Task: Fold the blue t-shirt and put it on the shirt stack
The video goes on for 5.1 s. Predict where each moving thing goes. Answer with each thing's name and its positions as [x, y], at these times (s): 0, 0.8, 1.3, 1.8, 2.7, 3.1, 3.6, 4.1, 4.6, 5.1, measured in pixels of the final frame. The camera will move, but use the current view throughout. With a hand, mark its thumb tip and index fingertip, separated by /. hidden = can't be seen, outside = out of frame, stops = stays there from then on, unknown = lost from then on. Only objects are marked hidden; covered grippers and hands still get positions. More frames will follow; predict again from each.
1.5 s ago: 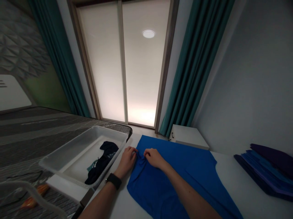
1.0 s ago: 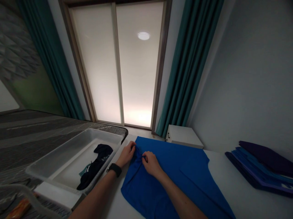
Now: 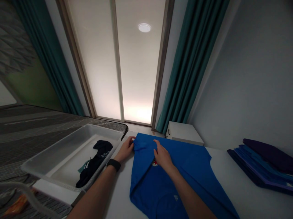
left hand: [134, 143]/[136, 139] [135, 144]/[138, 140] [136, 142]/[140, 138] [136, 152]/[138, 153] [124, 190]/[122, 192] [121, 190]/[125, 191] [123, 187]/[123, 184] [123, 187]/[123, 189] [124, 189]/[126, 188] [123, 192]/[129, 192]
right hand: [155, 150]/[153, 141] [147, 190]/[139, 183] [142, 204]/[130, 200] [150, 187]/[142, 192] [156, 179]/[149, 183] [155, 180]/[149, 183] [157, 175]/[152, 177] [153, 159]/[155, 158] [157, 156]/[154, 153] [160, 159]/[155, 156]

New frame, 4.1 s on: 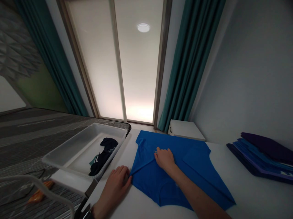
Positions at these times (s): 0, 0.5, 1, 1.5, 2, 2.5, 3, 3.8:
left hand: [130, 176]/[129, 178] [130, 178]/[132, 177] [130, 180]/[134, 180] [131, 180]/[134, 181] [135, 144]/[138, 142] [138, 140]/[140, 141] stops
right hand: [155, 152]/[157, 152] [159, 150]/[156, 147] [162, 153]/[157, 150] [162, 154]/[158, 153] [161, 154]/[158, 151] [157, 149]/[155, 147] [145, 140]/[145, 139] [146, 136]/[146, 134]

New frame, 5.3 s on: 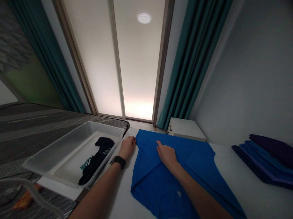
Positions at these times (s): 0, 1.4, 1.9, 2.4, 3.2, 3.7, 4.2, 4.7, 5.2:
left hand: [135, 141]/[136, 142] [141, 152]/[142, 145] [139, 150]/[140, 143] [139, 150]/[141, 145] [139, 151]/[141, 146] [138, 151]/[140, 143] [138, 147]/[139, 142] [136, 145]/[139, 141] [145, 137]/[147, 138]
right hand: [157, 147]/[157, 142] [175, 141]/[171, 139] [154, 144]/[150, 142] [146, 140]/[145, 139] [144, 140]/[144, 139] [146, 137]/[144, 137] [154, 149]/[150, 144] unknown

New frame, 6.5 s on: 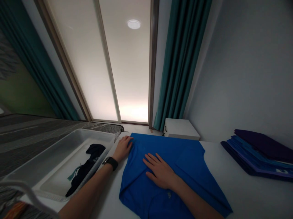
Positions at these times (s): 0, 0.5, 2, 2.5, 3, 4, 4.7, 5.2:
left hand: [131, 142]/[133, 139] [131, 153]/[132, 149] [131, 185]/[135, 179] [122, 193]/[123, 193] [118, 193]/[119, 196] [118, 190]/[118, 194] [130, 145]/[131, 143] [130, 145]/[131, 144]

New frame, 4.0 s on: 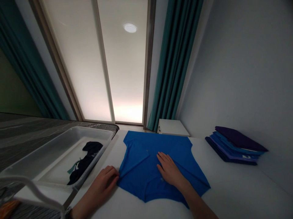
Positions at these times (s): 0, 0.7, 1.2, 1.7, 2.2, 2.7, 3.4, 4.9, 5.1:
left hand: [118, 177]/[118, 181] [127, 141]/[128, 139] [128, 141]/[128, 141] [136, 137]/[135, 139] [136, 137]/[135, 137] [136, 137]/[135, 138] [143, 149]/[142, 140] [153, 200]/[161, 177] [155, 203]/[165, 187]
right hand: [157, 163]/[156, 155] [156, 166]/[154, 157] [153, 169]/[149, 162] unknown

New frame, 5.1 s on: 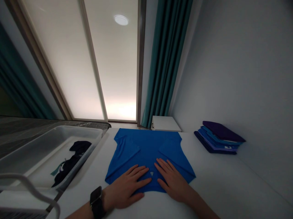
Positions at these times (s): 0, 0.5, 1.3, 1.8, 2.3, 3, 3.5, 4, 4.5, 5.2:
left hand: [143, 196]/[153, 181] [141, 205]/[154, 187] [112, 171]/[118, 157] [109, 177]/[116, 161] [108, 173]/[115, 160] stops
right hand: [158, 179]/[154, 164] [157, 180]/[155, 163] [123, 180]/[120, 167] [123, 179]/[121, 166] [124, 161]/[121, 153] [135, 145]/[137, 147] [134, 146]/[135, 144] [134, 146]/[133, 146] [136, 145]/[133, 143] [137, 145]/[134, 143]

